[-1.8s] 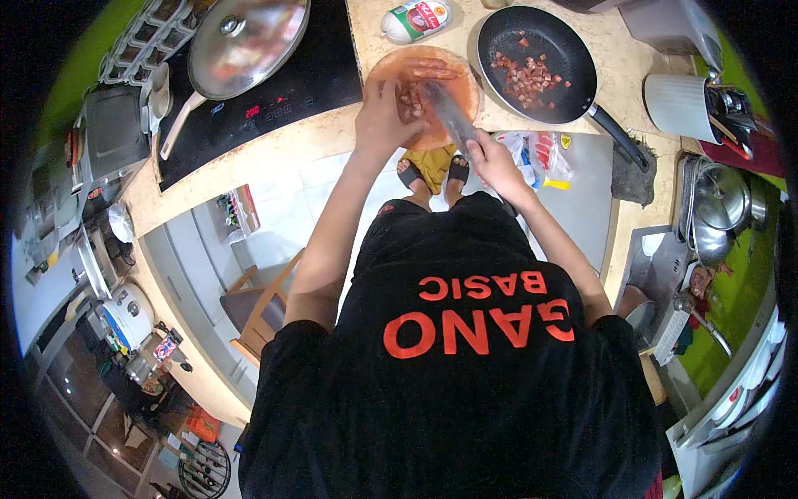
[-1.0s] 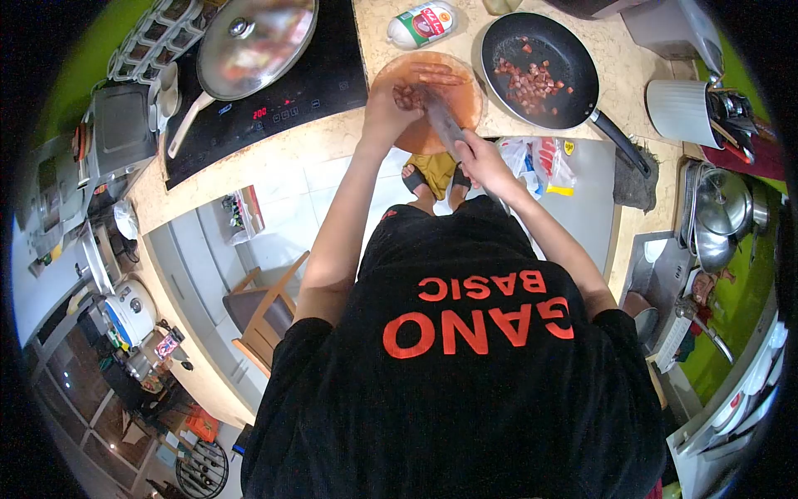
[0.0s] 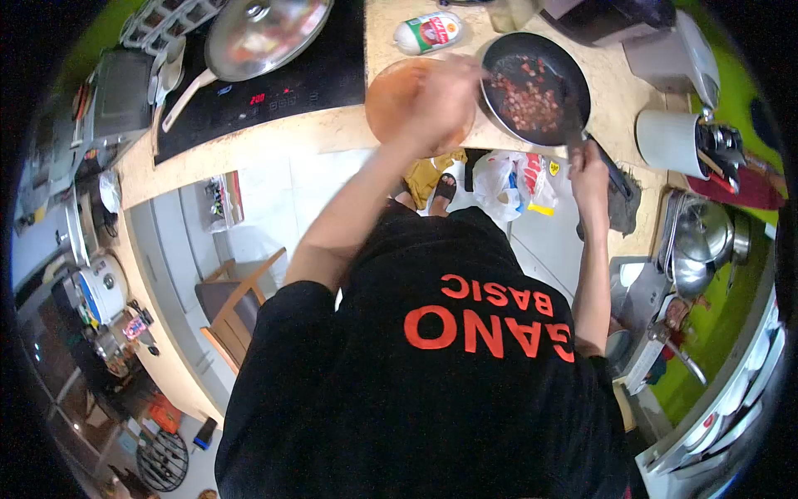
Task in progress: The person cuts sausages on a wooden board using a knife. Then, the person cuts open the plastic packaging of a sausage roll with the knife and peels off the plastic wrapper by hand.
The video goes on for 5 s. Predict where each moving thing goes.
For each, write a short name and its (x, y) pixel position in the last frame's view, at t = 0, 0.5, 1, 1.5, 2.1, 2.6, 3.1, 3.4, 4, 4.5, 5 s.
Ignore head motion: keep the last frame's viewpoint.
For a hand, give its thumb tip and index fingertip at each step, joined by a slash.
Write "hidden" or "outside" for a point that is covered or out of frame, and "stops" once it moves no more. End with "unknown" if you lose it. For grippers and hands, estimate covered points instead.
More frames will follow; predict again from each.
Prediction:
kitchen knife: (575, 135) (563, 143) (438, 136) (432, 138) (452, 136) (459, 144) (473, 139) (554, 165) (618, 294) (608, 252) (475, 131)
thin red sausage: (430, 87) (426, 88) (405, 126) (403, 122) (418, 113) (423, 113) (430, 113) (431, 117) (434, 127) (434, 127) (425, 122)
left hand: (479, 90)/(484, 79) (419, 116)/(429, 106) (415, 138)/(410, 125) (412, 138)/(407, 127) (427, 123)/(421, 114) (429, 129)/(431, 114) (440, 126)/(436, 113) (456, 110)/(460, 96) (529, 195)/(532, 191) (519, 174)/(525, 163) (405, 120)/(422, 106)
right hand: (579, 148)/(580, 149) (563, 152)/(562, 146) (449, 157)/(448, 146) (446, 166)/(446, 152) (459, 163)/(463, 150) (475, 171)/(473, 157) (482, 162)/(486, 156) (547, 184)/(552, 188) (608, 295)/(598, 299) (601, 258)/(593, 262) (486, 150)/(489, 142)

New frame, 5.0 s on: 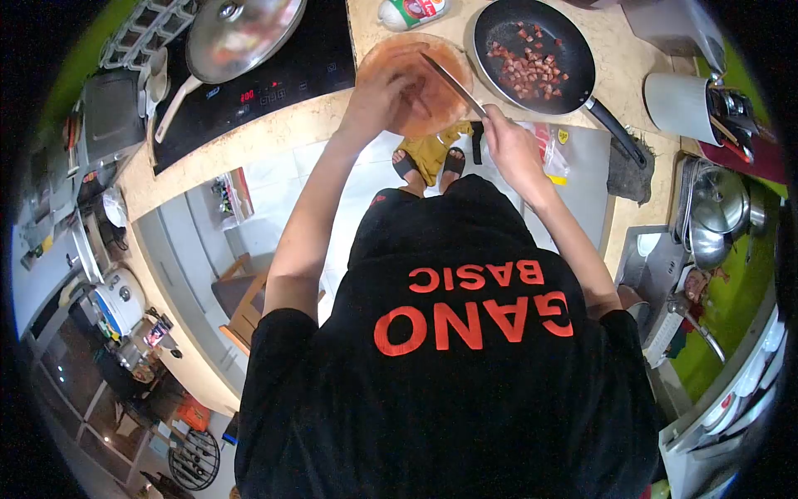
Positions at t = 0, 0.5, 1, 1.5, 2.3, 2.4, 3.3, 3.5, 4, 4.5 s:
kitchen knife: (473, 104) (439, 113) (437, 110) (420, 95) (415, 95) (414, 94) (418, 93) (416, 92) (423, 93) (488, 76)
left hand: (398, 99)/(414, 83) (413, 111)/(414, 100) (417, 110)/(411, 98) (412, 110)/(410, 99) (389, 27)/(377, 19) (389, 27)/(377, 17) (379, 69)/(369, 59) (424, 118)/(420, 107) (424, 120)/(414, 112) (434, 102)/(407, 76)
right hand: (486, 123)/(488, 114) (453, 135)/(452, 123) (453, 131)/(454, 125) (436, 112)/(438, 106) (436, 116)/(437, 108) (434, 115)/(437, 108) (428, 111)/(437, 106) (420, 116)/(425, 111) (439, 117)/(443, 109) (492, 95)/(498, 93)

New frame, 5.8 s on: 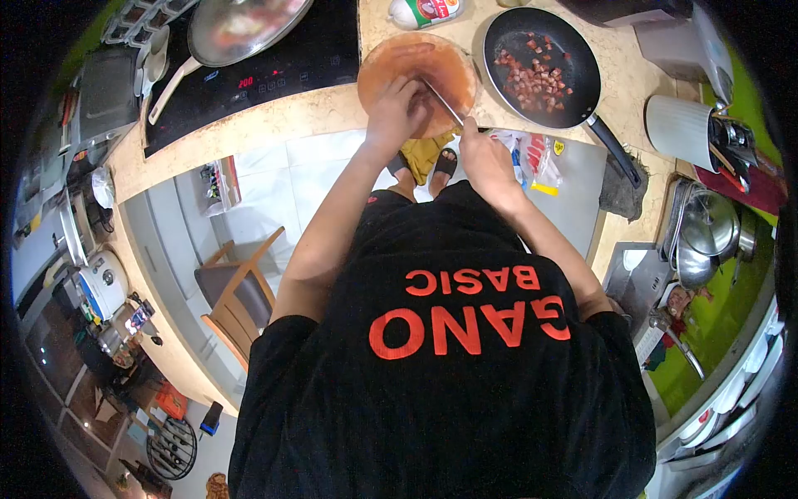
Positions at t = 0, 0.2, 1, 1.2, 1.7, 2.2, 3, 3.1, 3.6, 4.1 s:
kitchen knife: (456, 117) (449, 110) (443, 105) (445, 116) (436, 104) (431, 120) (422, 119) (421, 124) (427, 124) (464, 119)
thin red sausage: (420, 95) (417, 92) (415, 99) (417, 100) (413, 102) (405, 109) (401, 111) (401, 111) (422, 88) (430, 81)
left hand: (422, 106)/(421, 89) (421, 102)/(420, 88) (417, 106)/(413, 98) (416, 112)/(410, 104) (414, 112)/(408, 104) (409, 116)/(400, 111) (402, 120)/(396, 113) (402, 119)/(396, 112) (400, 123)/(394, 114) (430, 88)/(425, 70)
right hand: (468, 139)/(470, 131) (459, 124)/(463, 118) (450, 122)/(456, 118) (455, 134)/(462, 131) (440, 119)/(446, 116) (442, 141)/(448, 131) (435, 143)/(440, 136) (435, 142)/(439, 135) (435, 139)/(443, 135) (468, 128)/(463, 123)

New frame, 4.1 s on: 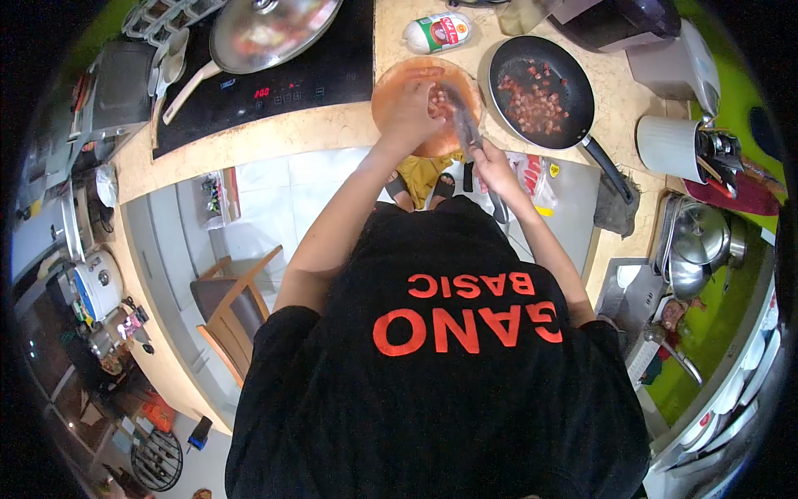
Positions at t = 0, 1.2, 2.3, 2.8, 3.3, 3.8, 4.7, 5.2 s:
kitchen knife: (470, 140) (567, 145) (489, 120) (443, 126) (438, 120) (436, 117) (465, 143) (479, 112)
thin red sausage: (423, 72) (427, 72) (411, 123) (415, 115) (417, 112) (417, 113) (421, 117) (435, 104)
left hand: (440, 110)/(435, 93) (432, 76)/(438, 68) (411, 131)/(413, 121) (422, 128)/(422, 118) (425, 125)/(421, 115) (425, 124)/(421, 114) (421, 126)/(416, 119) (443, 118)/(435, 94)
right hand: (473, 148)/(469, 144) (565, 149)/(557, 152) (494, 138)/(499, 132) (450, 139)/(456, 135) (453, 136)/(454, 130) (451, 135)/(453, 126) (479, 158)/(484, 153) (482, 124)/(488, 123)

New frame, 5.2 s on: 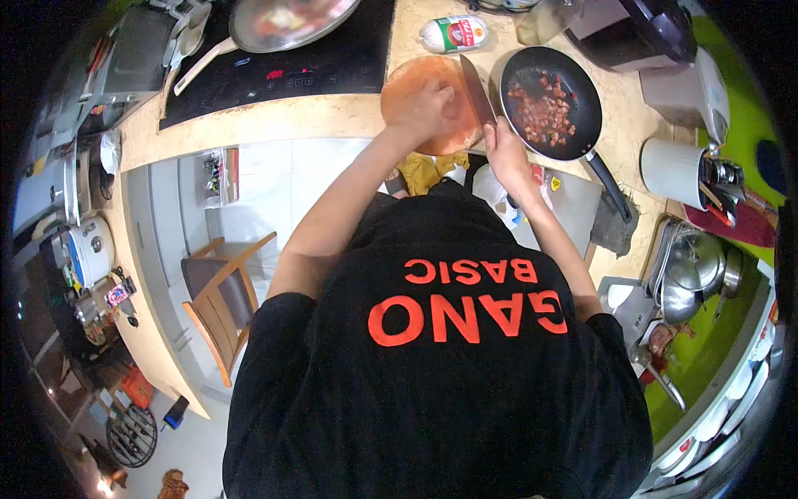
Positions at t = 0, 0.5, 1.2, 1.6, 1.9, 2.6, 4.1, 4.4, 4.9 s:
kitchen knife: (486, 115) (469, 134) (474, 131) (458, 132) (457, 130) (446, 120) (433, 135) stops
thin red sausage: (444, 104) (436, 100) (427, 106) (425, 108) (427, 109) (423, 112) (410, 116) stops
left hand: (450, 117)/(445, 93) (432, 119)/(427, 102) (427, 115)/(417, 100) (428, 117)/(427, 106) (427, 117)/(426, 107) (422, 117)/(421, 107) (408, 130)/(404, 122) (411, 127)/(407, 122) (413, 125)/(405, 119)
right hand: (488, 127)/(495, 127) (475, 154)/(480, 141) (477, 149)/(482, 142) (465, 154)/(470, 137) (466, 151)/(469, 141) (450, 136)/(458, 133) (441, 151)/(447, 148) (445, 152)/(451, 150) (447, 155)/(453, 152)

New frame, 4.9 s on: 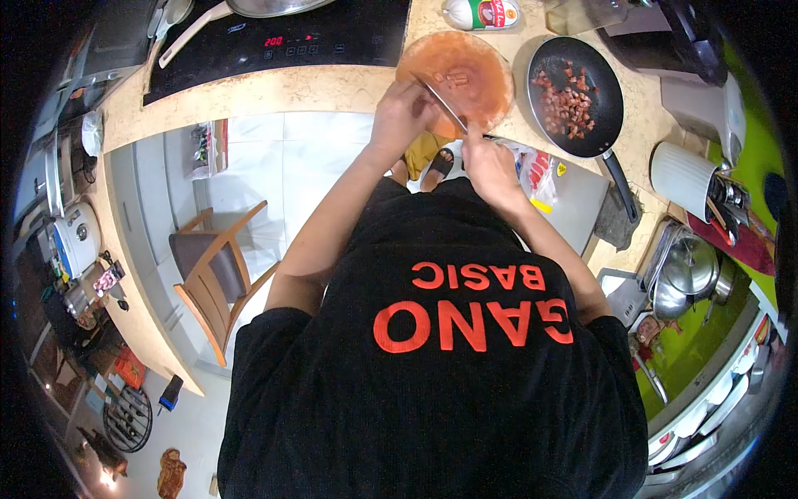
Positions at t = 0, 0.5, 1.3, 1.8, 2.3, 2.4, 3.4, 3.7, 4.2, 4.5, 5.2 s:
kitchen knife: (460, 124) (462, 101) (475, 121) (461, 128) (607, 143) (613, 157) (617, 163) (609, 178) (565, 125) (497, 88) (483, 68)
plastic-wrapped white sausage roll: (481, 12) (481, 12) (481, 12) (481, 12) (481, 12) (481, 12) (481, 12) (483, 10) (472, 49) (465, 60) (466, 60)
thin red sausage: (436, 96) (456, 83) (451, 79) (437, 74) (602, 104) (602, 117) hidden hidden hidden hidden hidden
left hand: (434, 107)/(426, 100) (429, 106)/(427, 97) (448, 81)/(435, 74) (447, 87)/(437, 76) (594, 121)/(612, 93) (598, 149)/(626, 122) (592, 117)/(589, 110) (487, 33)/outside (477, 76)/(483, 24) (468, 89)/(462, 36) (461, 84)/(452, 47)
right hand: (469, 143)/(475, 140) (460, 118)/(467, 115) (477, 123)/(478, 129) (457, 122)/(463, 130) (606, 150)/(600, 153) (613, 159)/(607, 164) (618, 169)/(609, 165) (603, 189)/(597, 187) (560, 143)/(570, 127) (500, 113)/(507, 106) (490, 95)/(495, 88)

